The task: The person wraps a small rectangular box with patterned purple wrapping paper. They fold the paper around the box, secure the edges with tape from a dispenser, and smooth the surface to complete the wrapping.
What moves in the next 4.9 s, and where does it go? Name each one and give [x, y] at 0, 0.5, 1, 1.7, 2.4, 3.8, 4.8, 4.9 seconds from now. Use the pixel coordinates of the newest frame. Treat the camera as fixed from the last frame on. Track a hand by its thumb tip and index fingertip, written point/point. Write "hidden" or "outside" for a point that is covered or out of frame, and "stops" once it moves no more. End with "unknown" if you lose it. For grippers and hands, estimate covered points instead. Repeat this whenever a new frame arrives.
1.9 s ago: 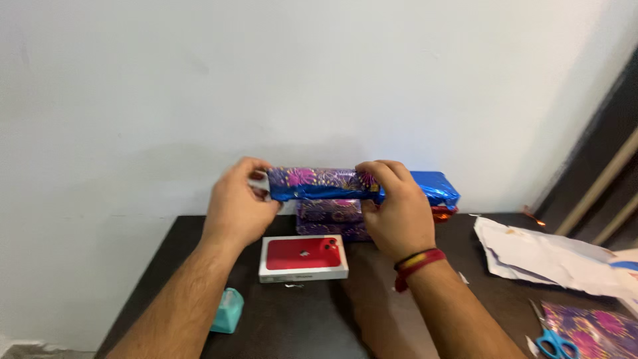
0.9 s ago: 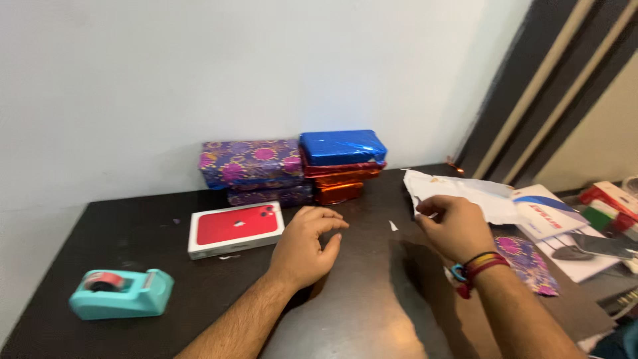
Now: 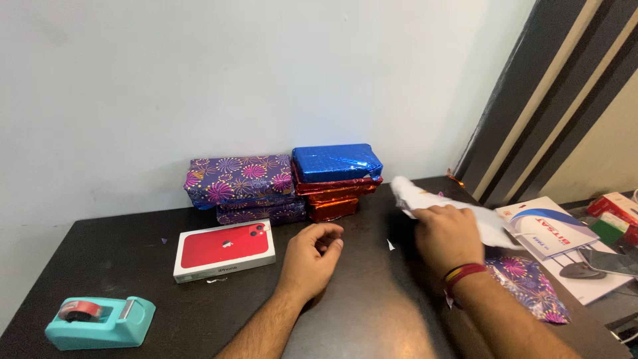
red and white iPhone box: [225, 249] [225, 249] [225, 249] [219, 249] [297, 259] [293, 272] [287, 264] [286, 264]
large purple wrapping sheet with white back: [454, 216] [365, 262] [352, 265] [337, 265] [284, 292] [294, 278] stops
small purple wrapping scrap with white back: [435, 202] [337, 243] [449, 180] [428, 218] stops
left hand: [339, 242]/[341, 233] [296, 240]/[294, 221] [284, 277]/[296, 264] [240, 271]/[244, 232] [310, 289]/[315, 274] [236, 261]/[232, 245] [233, 257]/[232, 237] [232, 255]/[231, 238]
right hand: [422, 224]/[417, 220] [324, 279]/[337, 268] [460, 182]/[459, 168] [322, 261]/[322, 252] [351, 222]/[344, 210] [301, 308]/[292, 246] [314, 300]/[312, 259] [314, 307]/[312, 266]

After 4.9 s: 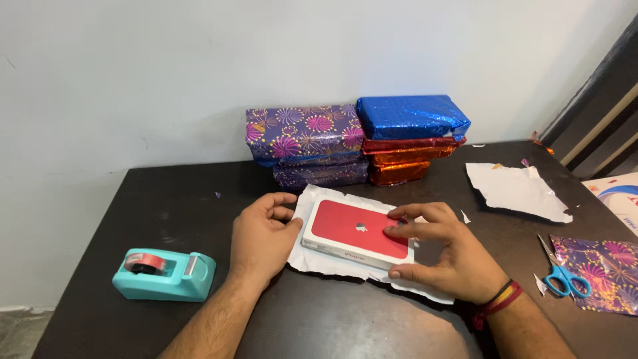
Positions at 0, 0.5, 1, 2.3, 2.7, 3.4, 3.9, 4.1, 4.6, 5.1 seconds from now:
red and white iPhone box: [359, 233] [361, 239] [344, 244] stops
left hand: [300, 221]/[296, 202] [294, 220]/[303, 204] [237, 214]/[242, 198] [155, 252]/[166, 227] [178, 263]/[177, 244] [174, 263]/[173, 244] [274, 232]/[260, 202] [293, 228]/[287, 213] [299, 226]/[309, 218] [310, 236]/[315, 219]
right hand: [392, 280]/[387, 236] [392, 272]/[389, 239] [315, 243]/[316, 235] [174, 256]/[201, 263] [203, 262]/[207, 272] [219, 238]/[222, 244] [353, 210]/[350, 214] [352, 215]/[349, 216] [346, 222]/[347, 225] [342, 223]/[344, 227]

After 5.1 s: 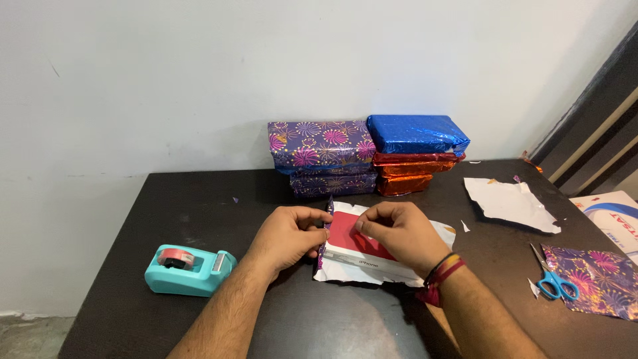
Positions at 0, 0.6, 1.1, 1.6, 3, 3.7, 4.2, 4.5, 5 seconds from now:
left hand: [329, 237]/[332, 223] [328, 236]/[332, 221] [325, 236]/[323, 217] [325, 236]/[322, 234] [315, 257]/[327, 237] [325, 256]/[325, 252] [328, 274]/[332, 259] [330, 266]/[330, 260] [329, 260]/[326, 255]
right hand: [359, 226]/[359, 230] [335, 220]/[338, 229] [329, 229]/[346, 224] [353, 234]/[369, 232] [353, 265]/[355, 247] [349, 272]/[344, 256] [343, 299]/[343, 268] [344, 286]/[340, 258] [342, 259]/[343, 259]

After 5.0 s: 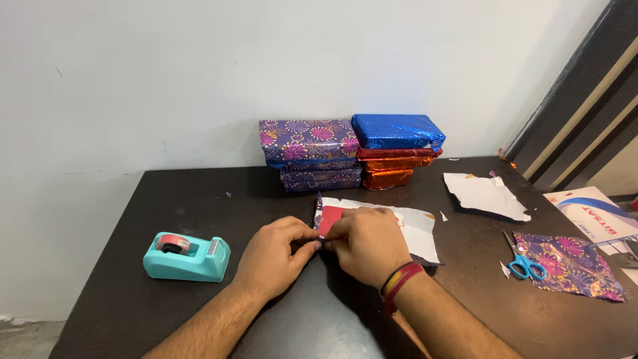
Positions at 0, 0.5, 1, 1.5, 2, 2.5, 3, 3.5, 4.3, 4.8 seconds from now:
left hand: [318, 245]/[315, 241] [318, 237]/[310, 240] [315, 234]/[310, 237] [249, 228]/[257, 219] [189, 223]/[200, 219] [189, 221]/[202, 217] [205, 233]/[204, 218] [213, 236]/[206, 219] [266, 237]/[270, 225] [324, 244]/[317, 238]
right hand: [330, 244]/[330, 244] [330, 244]/[334, 235] [340, 250]/[329, 236] [318, 228]/[315, 215] [214, 225]/[215, 229] [205, 240]/[216, 248] [220, 234]/[229, 244] [236, 240]/[242, 248] [342, 223]/[343, 212] [358, 236]/[348, 224]

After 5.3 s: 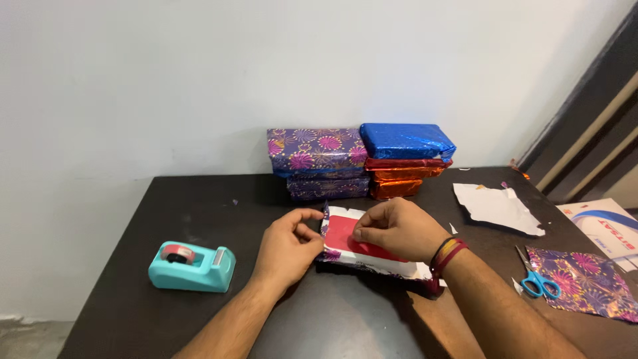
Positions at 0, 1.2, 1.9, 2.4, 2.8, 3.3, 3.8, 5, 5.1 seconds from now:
left hand: [320, 240]/[322, 219] [323, 241]/[326, 227] [324, 236]/[327, 226] [321, 246]/[325, 230] [321, 240]/[319, 238] [332, 258]/[327, 241] [329, 243]/[323, 241] [322, 232]/[326, 224] [322, 232]/[325, 223]
right hand: [355, 233]/[359, 237] [340, 227]/[357, 230] [329, 237]/[341, 243] [337, 224]/[347, 235] [330, 229]/[344, 241] [345, 223]/[341, 232] [335, 227]/[343, 238] [326, 242]/[347, 231] [329, 242]/[348, 233]

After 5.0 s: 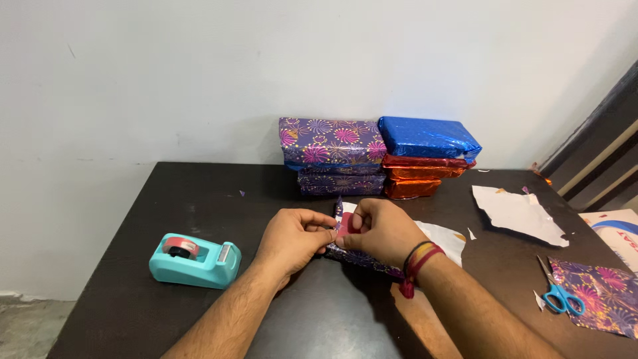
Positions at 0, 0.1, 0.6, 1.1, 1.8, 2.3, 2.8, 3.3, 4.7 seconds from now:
teal tape dispenser: [194, 261] [194, 261] [194, 261] [194, 261] [194, 261] [206, 247] [218, 239] [223, 244] [221, 244]
left hand: [335, 234]/[338, 225] [335, 234]/[338, 225] [323, 227]/[334, 226] [297, 207]/[301, 202] [204, 194]/[212, 217] [205, 180]/[213, 206] [235, 212]/[229, 224] [231, 214]/[219, 229] [247, 228]/[214, 232]
right hand: [338, 244]/[361, 234] [341, 244]/[362, 236] [370, 233]/[365, 228] [365, 236]/[363, 231] [229, 309]/[219, 195] [235, 265]/[235, 193] [230, 235]/[234, 221] [238, 221]/[241, 225] [262, 227]/[264, 235]

